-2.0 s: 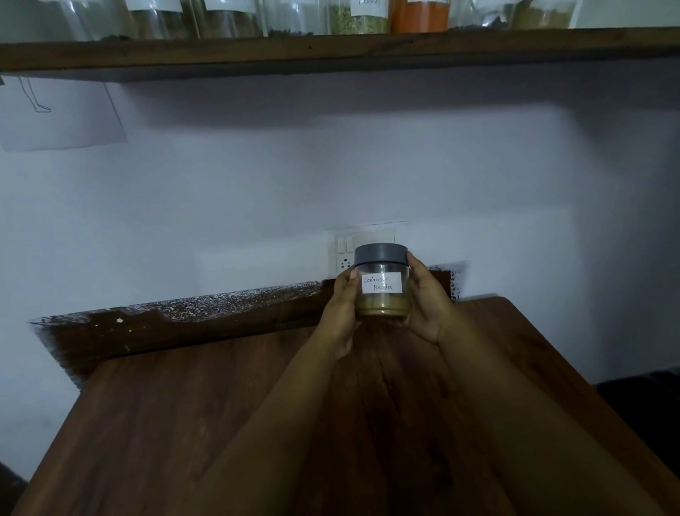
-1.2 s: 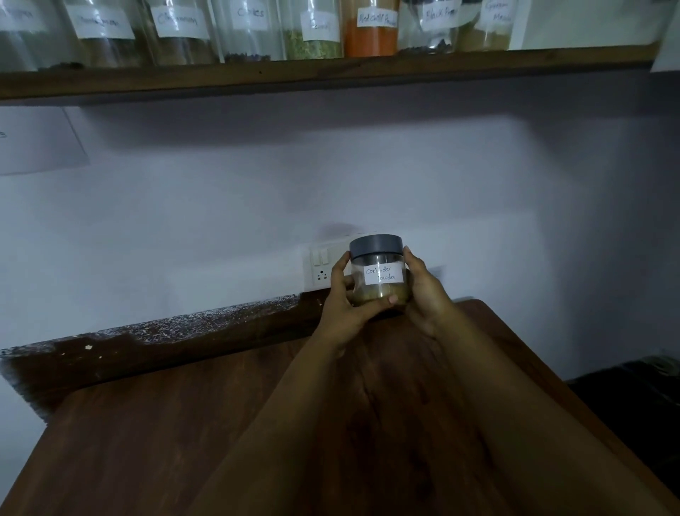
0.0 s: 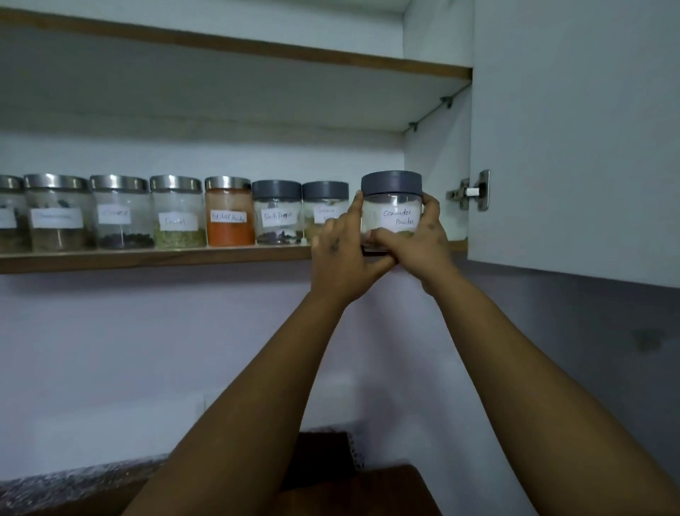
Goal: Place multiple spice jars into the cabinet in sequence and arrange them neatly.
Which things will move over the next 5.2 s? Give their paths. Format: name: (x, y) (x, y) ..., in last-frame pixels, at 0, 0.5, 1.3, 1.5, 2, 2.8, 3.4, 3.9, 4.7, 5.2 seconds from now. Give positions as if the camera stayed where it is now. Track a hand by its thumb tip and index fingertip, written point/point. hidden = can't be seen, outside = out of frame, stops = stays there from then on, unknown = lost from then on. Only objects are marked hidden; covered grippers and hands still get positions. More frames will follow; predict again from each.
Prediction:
coriander powder jar with grey lid: (391, 212) (380, 212) (374, 212) stops
cinnamon jar with steel lid: (11, 214) (11, 214) (11, 214) (11, 214) (11, 214) (11, 214) (11, 214) (1, 217) (43, 221) (47, 220)
left hand: (399, 247)/(356, 191) (336, 255)/(312, 249) (332, 256)/(310, 249) (332, 257)/(312, 250) (332, 256)/(312, 250) (141, 252)/(144, 231) outside outside outside outside/(3, 179)
right hand: (369, 232)/(415, 190) (362, 233)/(398, 206) (367, 237)/(394, 211) (368, 238)/(396, 215) (358, 228)/(409, 193) (160, 231)/(180, 200) outside outside (30, 183)/(36, 177) (38, 189)/(38, 191)

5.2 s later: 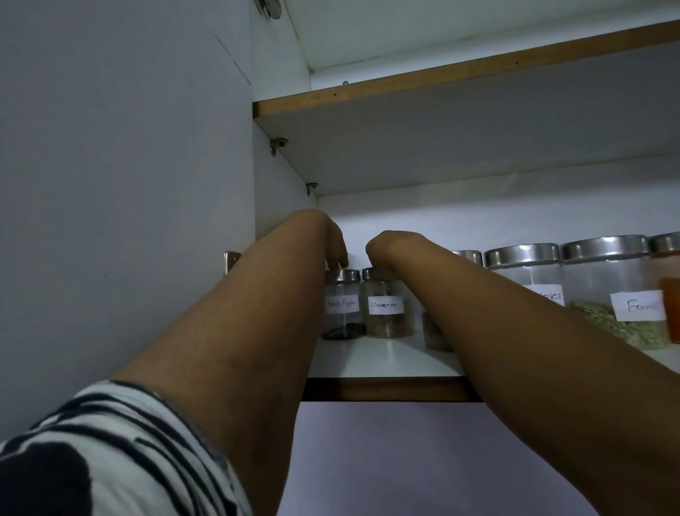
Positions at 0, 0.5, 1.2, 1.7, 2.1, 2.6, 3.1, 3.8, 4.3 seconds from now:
cloves jar with steel lid: (526, 279) (526, 279) (526, 279) (526, 279) (526, 279) (534, 296) (506, 298) (486, 298) (485, 298)
cinnamon jar with steel lid: (448, 309) (448, 309) (448, 309) (448, 309) (448, 309) (464, 303) (448, 300) (439, 300) (439, 299)
left hand: (329, 269)/(339, 261) (331, 273)/(327, 266) (336, 277)/(339, 268) (362, 244)/(364, 241) (440, 208)/(433, 183) (507, 234)/(451, 245) (457, 268)/(438, 255) (445, 266)/(432, 256) (435, 270)/(428, 260)
right hand: (389, 269)/(388, 271) (380, 268)/(372, 257) (376, 274)/(372, 265) (362, 245)/(374, 224) (475, 173)/(448, 162) (550, 249)/(533, 233) (502, 254)/(498, 247) (486, 264)/(472, 254) (482, 259)/(473, 256)

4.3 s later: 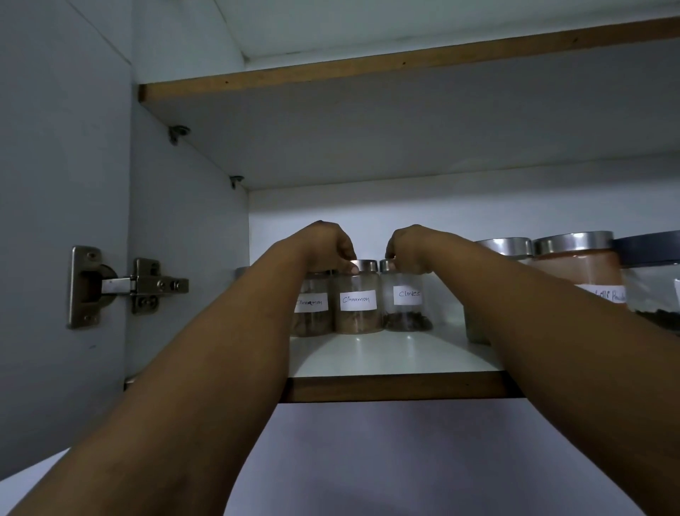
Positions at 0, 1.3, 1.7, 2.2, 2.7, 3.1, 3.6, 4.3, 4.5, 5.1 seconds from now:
red chilli powder jar with steel lid: (580, 275) (580, 275) (581, 289) (540, 290) (519, 291) stops
fennel jar with steel lid: (504, 266) (504, 266) (514, 292) (474, 291) (460, 293) stops
cloves jar with steel lid: (405, 296) (474, 300) (474, 300) (474, 300) (474, 300) (474, 300) (444, 292) (434, 292) (429, 293) (436, 295)
cinnamon jar with steel lid: (357, 297) hidden (356, 283) stops
left hand: (355, 268)/(352, 258) (541, 214)/(514, 192) (534, 243)/(490, 236) (483, 254)/(464, 246) (476, 263)/(454, 253) (470, 248)/(440, 232) (420, 273)/(422, 255) (429, 265)/(411, 257) (423, 268)/(411, 258) (472, 260)/(457, 254)
right hand: (401, 258)/(396, 254) (593, 205)/(568, 203) (590, 237)/(569, 231) (546, 250)/(531, 247) (522, 261)/(514, 255) (504, 263)/(495, 245) (515, 266)/(500, 240) (514, 266)/(497, 249) (517, 272)/(497, 253) (510, 269)/(499, 251)

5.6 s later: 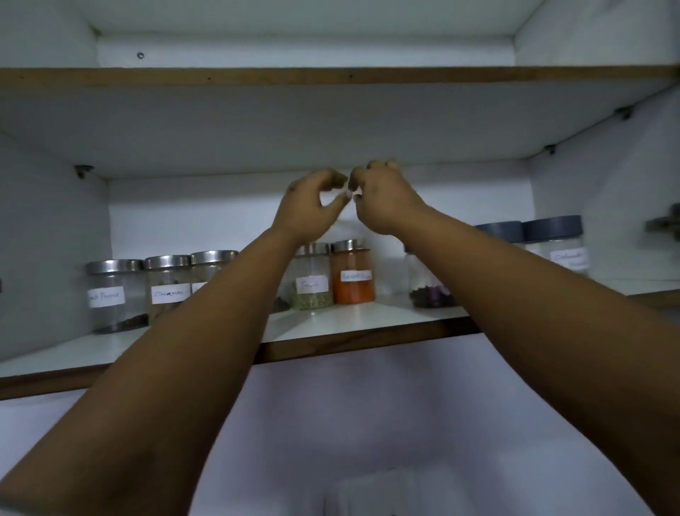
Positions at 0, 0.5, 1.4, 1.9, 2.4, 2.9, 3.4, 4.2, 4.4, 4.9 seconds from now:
coriander powder jar with grey lid: (557, 247) (557, 247) (557, 247) (557, 247) (557, 247) (557, 247) (557, 247) (515, 259) (496, 261) (482, 261)
garam masala jar with grey lid: (501, 239) (501, 239) (483, 264) (443, 267) (451, 265) (443, 266) (473, 264) stops
black pepper jar with grey lid: (432, 279) (432, 279) (431, 269) (404, 271) (407, 269) (399, 270) (409, 270) (434, 269) stops
left hand: (349, 192)/(345, 178) (461, 183)/(436, 189) (430, 242)/(424, 234) (411, 242)/(405, 238) (404, 247)/(407, 242) (398, 248)/(403, 237) (498, 209)/(481, 213) (531, 283)/(516, 307) stops
right hand: (359, 193)/(353, 176) (473, 175)/(472, 175) (478, 240)/(478, 239) (440, 243)/(439, 244) (437, 244)/(434, 233) (433, 247)/(423, 237) (486, 185)/(458, 167) (524, 228)/(510, 226) (502, 234)/(490, 229) (487, 240)/(474, 216)

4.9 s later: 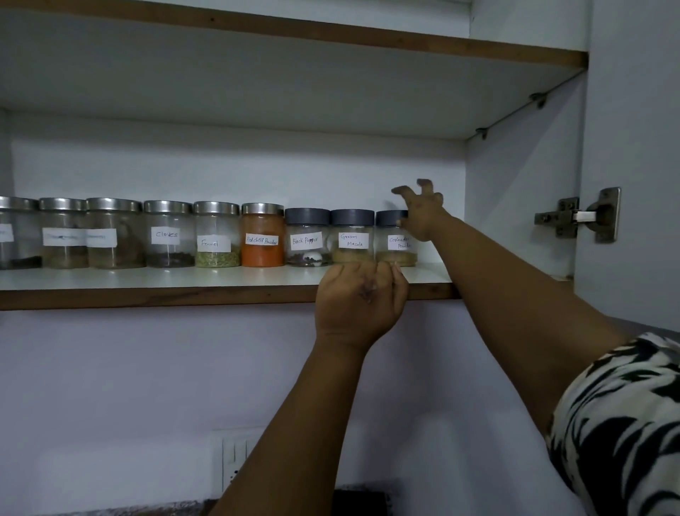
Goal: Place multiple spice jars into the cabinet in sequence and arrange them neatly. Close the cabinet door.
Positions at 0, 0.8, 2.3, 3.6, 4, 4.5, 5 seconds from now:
coriander powder jar with grey lid: (396, 238) (394, 237) (468, 233) (468, 233) hidden hidden hidden
wooden cabinet door: (635, 138) (635, 138) (635, 138) hidden outside (426, 47) (421, 69)
left hand: (387, 259)/(377, 280) (386, 260)/(377, 279) outside unknown
right hand: (401, 218)/(394, 192) (407, 226)/(401, 213) outside unknown

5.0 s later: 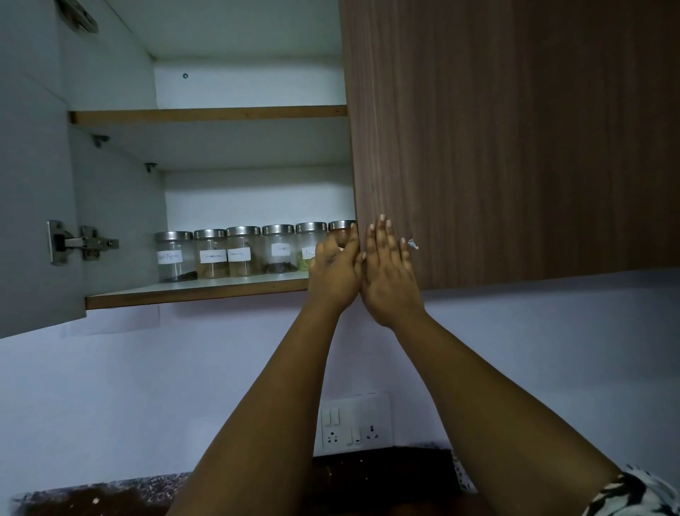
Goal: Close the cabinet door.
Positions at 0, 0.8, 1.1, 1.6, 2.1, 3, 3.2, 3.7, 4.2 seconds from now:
wooden cabinet door: (467, 128) (474, 106) stops
wooden cabinet door: (37, 154) (37, 154) (37, 154) (37, 154) hidden (152, 102) (180, 117) (197, 137) (195, 139)
left hand: (359, 248)/(355, 223) (281, 335)/(236, 280) outside unknown
right hand: (366, 259)/(376, 225) (323, 322)/(370, 251) (23, 470)/(122, 279) unknown

